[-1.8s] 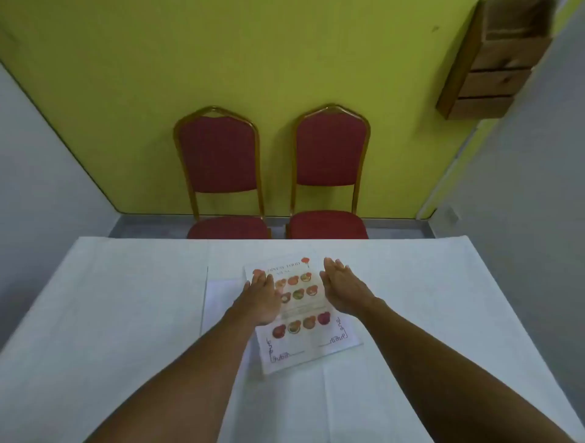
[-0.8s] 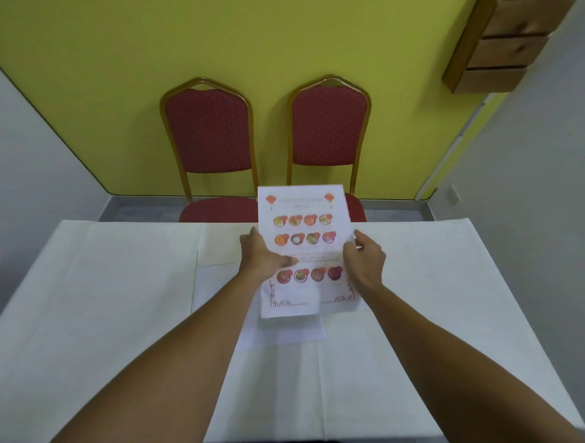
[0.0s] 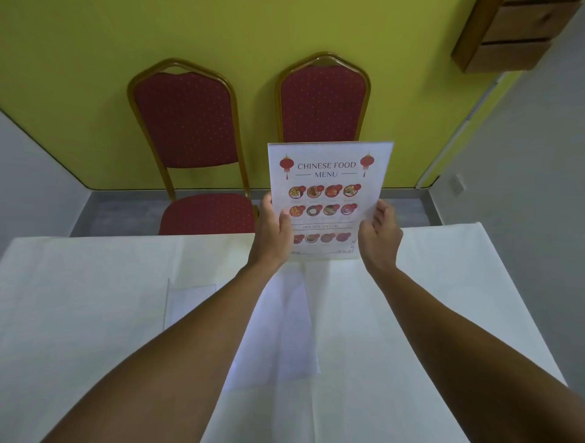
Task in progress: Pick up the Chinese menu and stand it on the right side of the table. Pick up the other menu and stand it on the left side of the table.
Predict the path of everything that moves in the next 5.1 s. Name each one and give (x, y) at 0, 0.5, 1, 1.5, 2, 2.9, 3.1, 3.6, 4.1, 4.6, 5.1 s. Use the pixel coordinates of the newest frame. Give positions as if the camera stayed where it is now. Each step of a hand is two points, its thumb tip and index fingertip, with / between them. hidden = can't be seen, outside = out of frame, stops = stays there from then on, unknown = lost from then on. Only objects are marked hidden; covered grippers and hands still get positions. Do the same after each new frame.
Thai food menu in acrylic stand: (251, 331) (251, 331) (251, 331) (251, 331) (251, 331) (251, 331) (240, 331) (233, 321) (199, 264) (207, 233) (211, 221)
left hand: (283, 207)/(273, 192) (288, 246)/(281, 222) (290, 257)/(273, 230) (291, 256)/(274, 227) (279, 262)/(270, 231) (231, 376)/(221, 337) (242, 382)/(224, 339) (222, 378)/(218, 342) (128, 310)/(129, 292) (126, 267)/(129, 244) (157, 252)/(154, 227)
right hand: (364, 226)/(370, 204) (348, 259)/(357, 235) (350, 261)/(357, 237) (350, 261)/(357, 237) (352, 260)/(371, 231) (301, 362)/(309, 322) (300, 357)/(310, 324) (321, 317)/(315, 303) (261, 297)/(261, 289) (254, 274)/(243, 265) (259, 256)/(250, 238)

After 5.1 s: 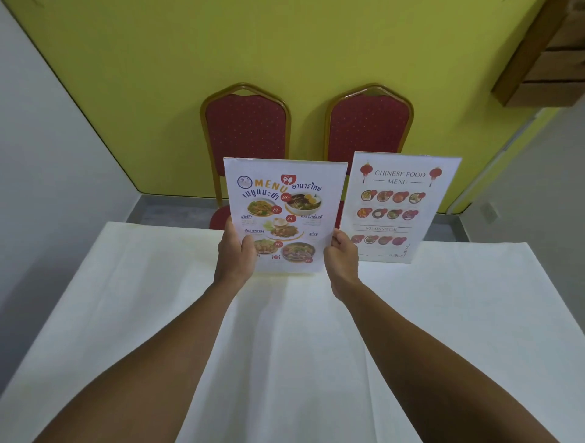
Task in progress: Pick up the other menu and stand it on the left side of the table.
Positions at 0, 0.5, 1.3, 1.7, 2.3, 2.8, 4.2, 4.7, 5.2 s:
Thai food menu in acrylic stand: (284, 216) (283, 217) (284, 212) (286, 210) (286, 211) (286, 210) (146, 197) (149, 196) (142, 194)
left hand: (247, 236)/(244, 216) (249, 239)/(240, 213) (258, 265)/(236, 240) (260, 263)/(238, 237) (259, 264)/(239, 238) (255, 260)/(241, 230) (119, 229)/(107, 207) (128, 253)/(111, 227) (126, 248)/(106, 224)
right hand: (329, 249)/(322, 232) (319, 254)/(320, 232) (313, 270)/(320, 245) (312, 269)/(316, 248) (313, 268)/(316, 247) (312, 258)/(320, 236) (192, 250)/(188, 223) (191, 265)/(191, 233) (180, 261)/(184, 231)

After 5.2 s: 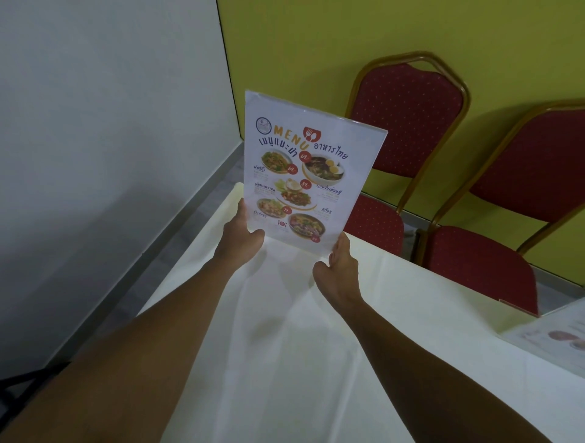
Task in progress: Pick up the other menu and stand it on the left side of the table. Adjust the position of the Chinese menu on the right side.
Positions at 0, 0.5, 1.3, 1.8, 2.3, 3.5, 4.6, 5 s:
Chinese food menu in acrylic stand: (558, 336) (558, 336) (558, 336) (558, 336) (558, 336) outside outside outside
left hand: (263, 230)/(249, 194) (262, 230)/(250, 194) (276, 255)/(259, 218) (420, 335)/(415, 292) (561, 376)/(541, 322) outside outside outside
right hand: (317, 269)/(329, 233) (314, 271)/(328, 233) (341, 287)/(362, 249) (484, 366)/(507, 321) outside outside outside outside

